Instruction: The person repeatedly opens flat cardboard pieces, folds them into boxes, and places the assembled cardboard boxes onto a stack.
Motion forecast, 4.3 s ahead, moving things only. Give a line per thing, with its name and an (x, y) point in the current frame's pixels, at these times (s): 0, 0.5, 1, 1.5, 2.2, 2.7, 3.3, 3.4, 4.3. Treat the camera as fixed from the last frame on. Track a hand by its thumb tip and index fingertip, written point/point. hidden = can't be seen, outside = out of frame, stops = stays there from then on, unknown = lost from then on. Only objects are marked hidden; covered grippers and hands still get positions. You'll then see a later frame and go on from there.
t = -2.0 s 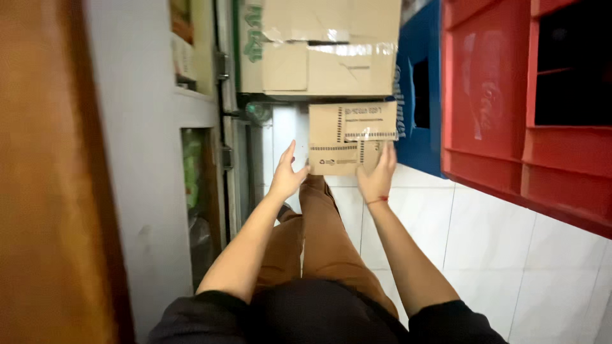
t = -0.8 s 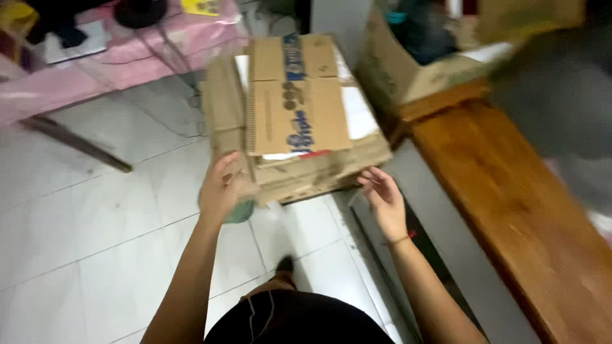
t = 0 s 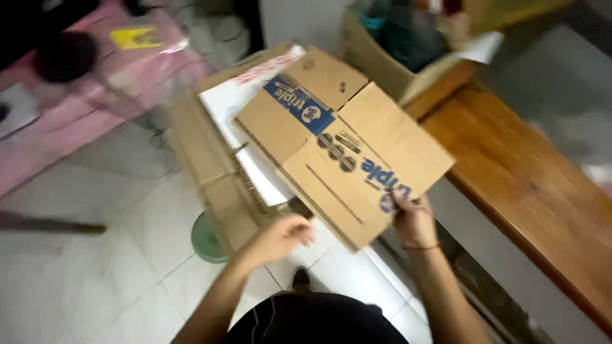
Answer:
brown Triple cardboard box: (344, 148) outside outside outside outside outside outside outside outside
left hand: (311, 232)/(313, 231) (500, 201)/(475, 131) outside outside outside outside outside outside outside
right hand: (391, 187)/(396, 180) outside outside outside outside outside outside outside outside

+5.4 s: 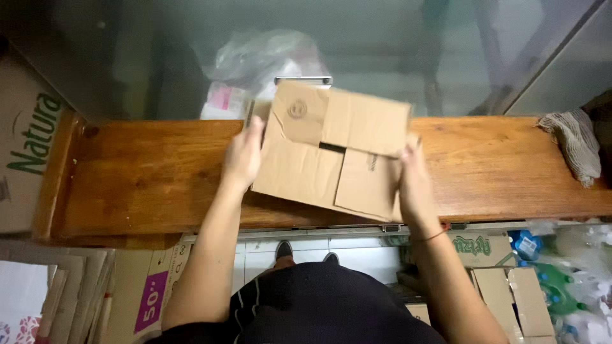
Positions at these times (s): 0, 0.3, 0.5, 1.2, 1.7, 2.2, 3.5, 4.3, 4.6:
brown Triple cardboard box: (332, 151) (340, 119) (335, 135) (328, 157) (334, 149) (339, 148) (327, 146) (313, 159) (320, 169)
left hand: (257, 115)/(269, 124) (207, 125)/(223, 107) (240, 155)/(242, 130) (248, 161)/(244, 136) (262, 165)/(263, 139) (317, 183)/(328, 155) (376, 197)/(356, 191) (311, 148)/(278, 124) (314, 155)/(326, 99)
right hand: (400, 139)/(409, 123) (473, 146)/(463, 132) (430, 166)/(432, 150) (411, 139)/(398, 134) (382, 99)/(377, 89) (380, 105)/(375, 97) (369, 97)/(372, 107) (338, 160)/(341, 146) (342, 155)/(335, 151)

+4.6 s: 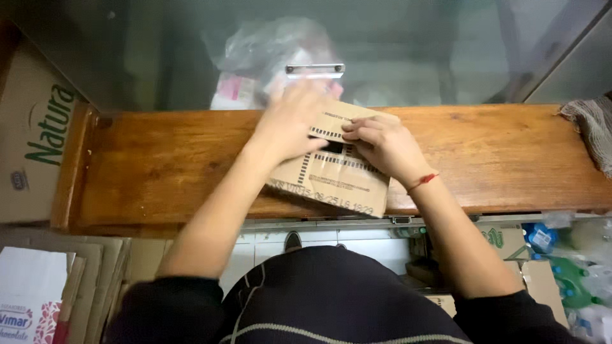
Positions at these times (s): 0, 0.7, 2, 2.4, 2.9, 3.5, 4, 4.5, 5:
brown Triple cardboard box: (333, 156) (336, 153) (375, 170) (487, 251) outside outside (473, 332) (473, 332) hidden
left hand: (327, 142)/(340, 83) (349, 101)/(394, 86) (330, 157)/(311, 125) (451, 230)/(462, 181) (487, 337)/(514, 307) (456, 325)/(475, 309) (444, 286)/(452, 264) (247, 269)/(232, 236) outside
right hand: (355, 142)/(348, 138) (340, 159)/(350, 159) (428, 196)/(439, 172) (497, 307)/(526, 298) outside outside (452, 290)/(479, 284) (289, 255)/(292, 227) (81, 331)/(69, 299)

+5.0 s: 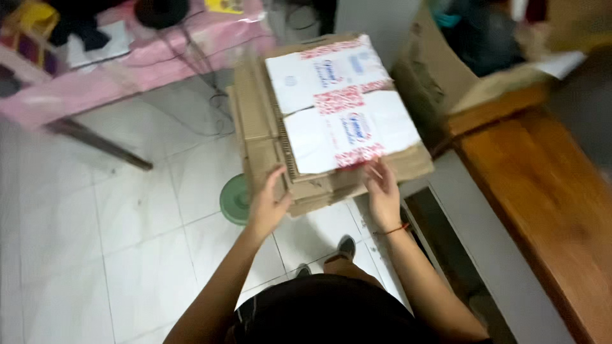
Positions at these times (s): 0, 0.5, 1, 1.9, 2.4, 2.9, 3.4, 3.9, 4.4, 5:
white Vimar cardboard box: (339, 103) (340, 104) (344, 96) outside outside outside outside outside outside outside
left hand: (292, 193)/(284, 165) (322, 77)/(312, 57) (300, 44)/(279, 59) (537, 174)/(537, 123) outside outside outside outside outside outside
right hand: (366, 182)/(380, 159) (374, 172)/(370, 170) (395, 149)/(393, 137) (508, 191)/(500, 146) outside outside outside outside outside outside

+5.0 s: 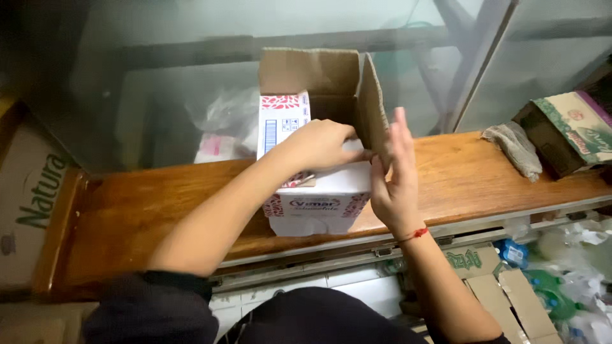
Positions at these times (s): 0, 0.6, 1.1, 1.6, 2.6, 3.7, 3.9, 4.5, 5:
white Vimar cardboard box: (320, 148) (316, 164) (334, 177) (330, 185) (327, 192) (317, 194) (315, 194) (316, 200) (323, 208)
left hand: (369, 156)/(354, 145) (356, 198)/(342, 195) (378, 211)/(359, 208) (370, 224)/(356, 210) (322, 166)/(305, 149) (334, 145)/(355, 148) (319, 144)/(331, 148) (322, 195)/(321, 177) (285, 190)/(279, 183)
right hand: (379, 155)/(393, 120) (362, 193)/(334, 175) (355, 191)/(346, 180) (345, 191)/(337, 173) (354, 160)/(379, 121) (325, 183)/(348, 153) (334, 177)/(343, 150) (324, 176)/(333, 157) (356, 187)/(358, 170)

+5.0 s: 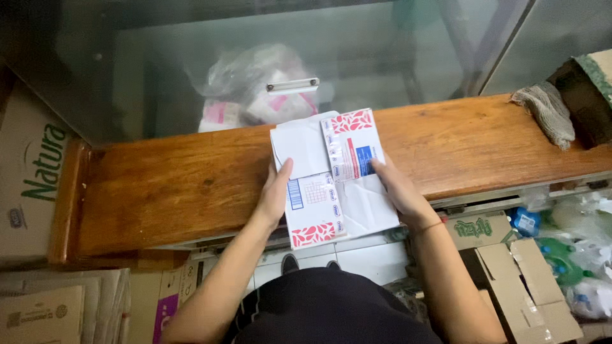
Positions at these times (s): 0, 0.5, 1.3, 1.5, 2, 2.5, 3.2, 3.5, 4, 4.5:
white Vimar cardboard box: (334, 178) (357, 127) (317, 124) (317, 124) (332, 125) (333, 124) (334, 129) (330, 129) (330, 156) (327, 161)
left hand: (294, 160)/(286, 152) (240, 77)/(295, 93) (227, 100)/(219, 59) (224, 65)/(237, 32) (301, 116)/(284, 72) (310, 131)/(305, 110) (333, 121)/(337, 94) (376, 145)/(360, 123) (354, 198)/(348, 166) (353, 209)/(333, 183)
right hand: (370, 155)/(372, 136) (356, 164)/(383, 100) (363, 152)/(353, 131) (328, 96)/(323, 62) (317, 52)/(328, 58) (334, 56)/(320, 61) (390, 148)/(412, 106) (394, 142)/(409, 110) (368, 157)/(384, 144) (348, 157)/(354, 151)

